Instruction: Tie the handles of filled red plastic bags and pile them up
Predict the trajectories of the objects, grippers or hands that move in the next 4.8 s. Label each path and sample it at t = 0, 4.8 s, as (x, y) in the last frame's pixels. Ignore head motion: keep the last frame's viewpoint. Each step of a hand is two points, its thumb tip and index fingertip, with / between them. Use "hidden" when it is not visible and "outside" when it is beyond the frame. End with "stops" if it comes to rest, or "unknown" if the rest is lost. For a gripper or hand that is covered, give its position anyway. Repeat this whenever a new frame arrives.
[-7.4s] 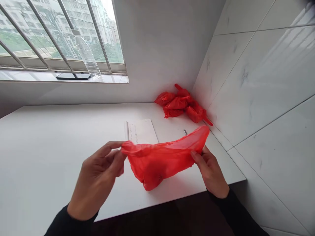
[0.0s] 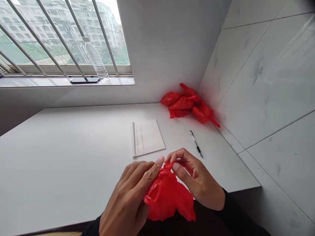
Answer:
red plastic bag: (203, 113) (156, 171)
right hand: (174, 166)/(171, 167) (170, 174)/(164, 174)

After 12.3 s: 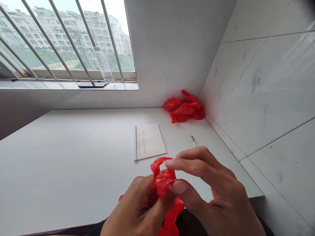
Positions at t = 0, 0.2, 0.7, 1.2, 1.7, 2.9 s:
red plastic bag: (167, 200) (168, 199) (155, 198) (152, 199) (161, 197) (159, 193)
right hand: (174, 186)/(167, 168) (171, 176)/(161, 161) (170, 177)/(169, 166) (172, 186)/(170, 179) (163, 173)/(153, 168) (172, 178)/(167, 176)

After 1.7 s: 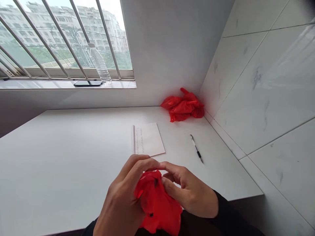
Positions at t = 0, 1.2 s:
left hand: (152, 179)/(158, 170) (138, 198)/(150, 175)
right hand: (161, 178)/(151, 171) (170, 181)/(165, 180)

